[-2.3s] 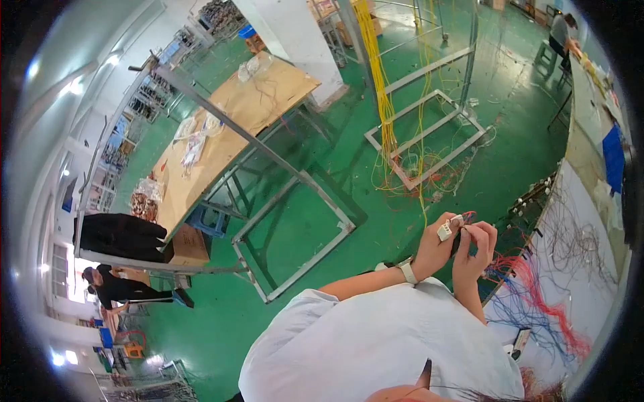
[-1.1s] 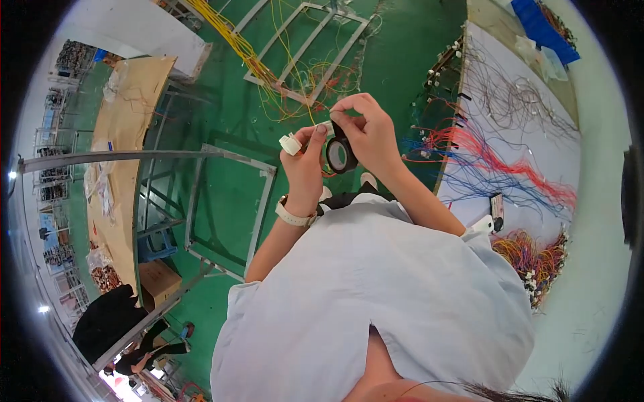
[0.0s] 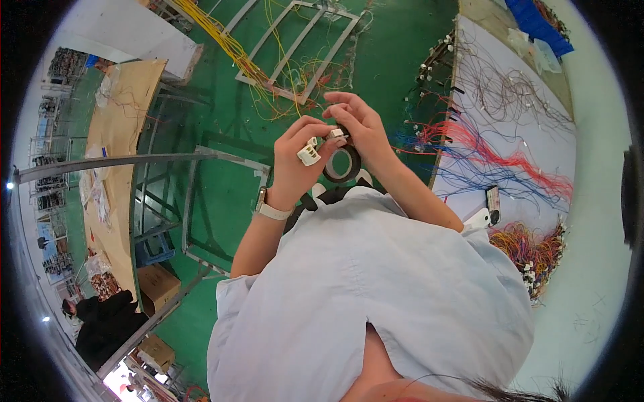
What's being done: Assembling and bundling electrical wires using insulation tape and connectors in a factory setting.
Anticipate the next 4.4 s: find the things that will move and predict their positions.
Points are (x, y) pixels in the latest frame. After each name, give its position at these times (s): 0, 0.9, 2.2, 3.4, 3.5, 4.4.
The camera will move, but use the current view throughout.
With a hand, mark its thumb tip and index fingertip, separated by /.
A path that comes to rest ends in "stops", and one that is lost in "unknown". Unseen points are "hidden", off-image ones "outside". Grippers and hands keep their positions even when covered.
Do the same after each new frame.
black insulation tape roll: (341, 164) (348, 146) (344, 143) (385, 116) (391, 121) (405, 153)
wire harness with white connectors: (320, 147) (314, 134) (333, 168) (355, 177) (355, 183) (357, 197)
left hand: (339, 144)/(332, 134) (322, 128)/(324, 141) (345, 166)/(337, 161) (357, 160)/(357, 144) (355, 163)/(358, 147) (350, 175)/(356, 164)
right hand: (332, 112)/(328, 108) (342, 139)/(328, 121) (354, 143)/(343, 128) (398, 129)/(375, 82) (410, 135)/(380, 80) (430, 182)/(392, 94)

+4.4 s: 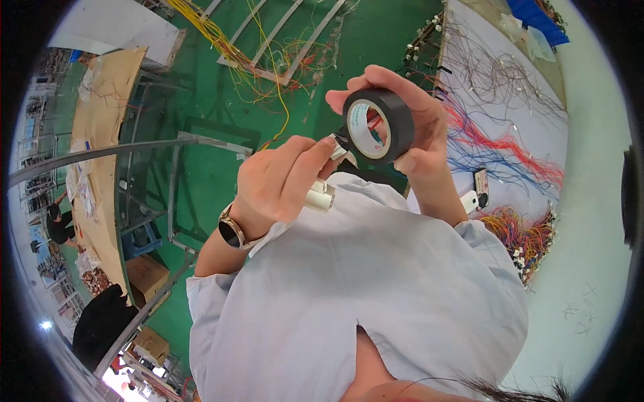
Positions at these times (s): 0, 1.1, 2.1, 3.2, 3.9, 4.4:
black insulation tape roll: (377, 126) (399, 173) (315, 118) (299, 112) (313, 114) (296, 110)
wire harness with white connectors: (327, 176) (342, 196) (287, 126) (257, 124) (273, 121) (287, 141)
left hand: (320, 153)/(324, 140) (341, 173)/(348, 152) (281, 129)/(277, 99) (264, 115)/(267, 111) (277, 113)/(283, 122) (301, 141)/(298, 142)
right hand: (406, 158)/(363, 62) (414, 204)/(388, 129) (317, 107)/(299, 94) (283, 115)/(289, 113) (306, 121)/(297, 89) (310, 123)/(294, 106)

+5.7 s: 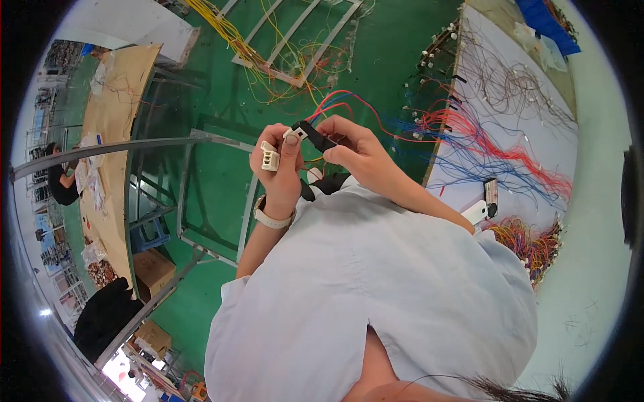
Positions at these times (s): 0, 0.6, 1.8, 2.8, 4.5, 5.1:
black insulation tape roll: (324, 144) (324, 121) (347, 143) (348, 155) (340, 171) (370, 145)
wire harness with white connectors: (285, 144) (305, 153) (314, 149) (300, 157) (296, 163) (326, 160)
left hand: (293, 134)/(292, 128) (314, 149)/(310, 154) (327, 144)/(316, 143) (306, 144)/(310, 164) (305, 160)/(297, 174) (329, 162)/(330, 159)
right hand: (329, 155)/(317, 141) (340, 132)/(321, 119) (358, 156)/(330, 132) (349, 172)/(330, 135) (363, 162)/(335, 146) (362, 160)/(337, 118)

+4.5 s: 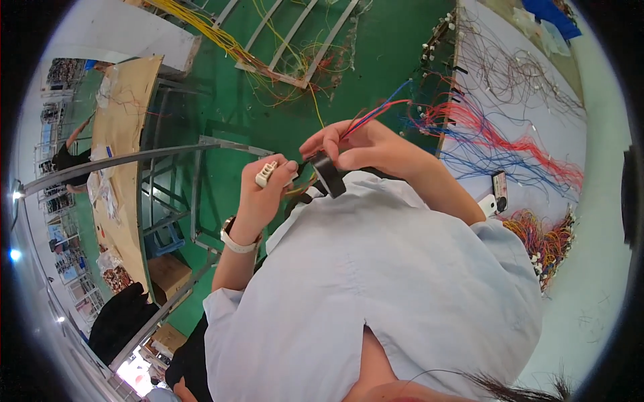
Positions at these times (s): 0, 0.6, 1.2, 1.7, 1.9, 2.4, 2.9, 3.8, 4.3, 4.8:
black insulation tape roll: (328, 175) (360, 146) (337, 146) (335, 168) (325, 155) (349, 137) (367, 163) (316, 121) (356, 140) (331, 158)
wire harness with white connectors: (287, 170) (318, 165) (298, 153) (297, 158) (285, 155) (313, 157) (313, 154) (312, 168) (302, 168) (283, 154)
left hand: (297, 166)/(291, 180) (322, 165)/(323, 162) (308, 156)/(319, 158) (305, 159)/(310, 166) (293, 154)/(302, 158) (321, 156)/(324, 162) (317, 154)/(322, 167) (326, 174)/(331, 192) (310, 165)/(315, 184) (297, 154)/(297, 169)
right hand: (349, 166)/(323, 151) (354, 162)/(326, 122) (347, 160)/(319, 146) (343, 150)/(323, 151) (337, 156)/(320, 139) (344, 161)/(322, 129) (409, 142)/(347, 142) (346, 153)/(339, 97) (350, 157)/(337, 123) (343, 167)/(325, 141)

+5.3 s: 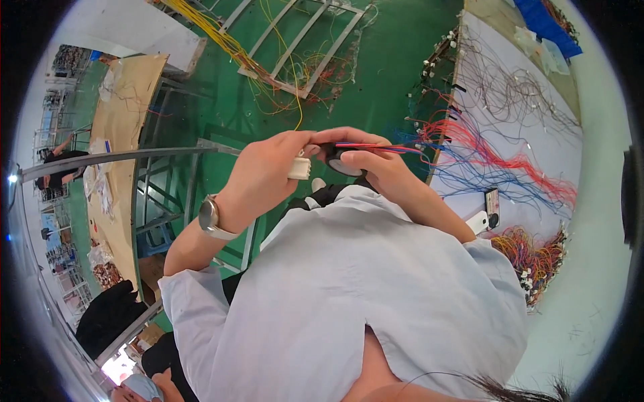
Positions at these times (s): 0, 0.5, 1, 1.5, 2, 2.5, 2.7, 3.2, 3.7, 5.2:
black insulation tape roll: (345, 159) (335, 108) (339, 153) (386, 144) (375, 142) (342, 181) (325, 184) hidden hidden (442, 223)
wire harness with white connectors: (310, 158) (303, 152) (311, 150) (345, 138) (334, 135) (293, 172) (295, 178) (322, 229) (295, 310) (183, 212)
left hand: (308, 164)/(312, 149) (313, 152)/(321, 164) (320, 147)/(320, 158) (358, 139)/(354, 164) (343, 142)/(346, 154) (306, 173)/(313, 184) (296, 187)/(295, 196) (325, 232)/(318, 233) (291, 307)/(286, 306) (168, 215)/(191, 205)
right hand: (346, 159)/(321, 140) (344, 144)/(334, 113) (341, 175)/(323, 136) (393, 142)/(371, 111) (363, 154)/(354, 121) (344, 192)/(316, 178) (316, 188)/(311, 180) (336, 232)/(330, 229) (324, 320)/(325, 317) (206, 227)/(212, 240)

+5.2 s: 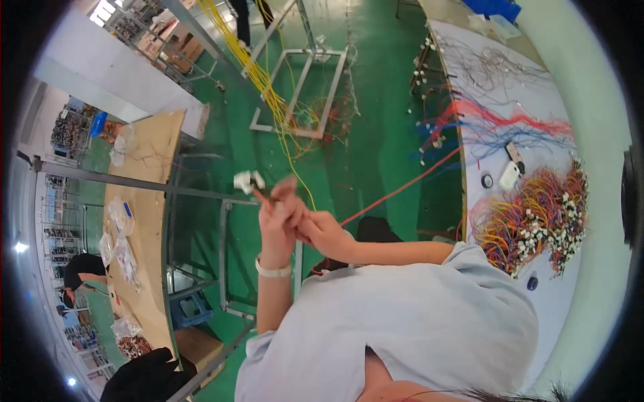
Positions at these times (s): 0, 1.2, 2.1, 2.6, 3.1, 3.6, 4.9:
wire harness with white connectors: (273, 203) (256, 314) (361, 260) (343, 201) (359, 210) (392, 210) (382, 202)
left hand: (262, 197)/(287, 188) (241, 314)/(254, 309) (354, 250)/(356, 245) (364, 184)/(362, 181) (365, 198)/(369, 202) (400, 198)/(408, 201) (390, 182)/(399, 185)
right hand: (299, 221)/(304, 239) (253, 29)/(248, 34) (331, 72)/(320, 76) (393, 218)/(393, 215) (400, 174)/(403, 167) (401, 162)/(394, 176) (476, 197)/(480, 188)

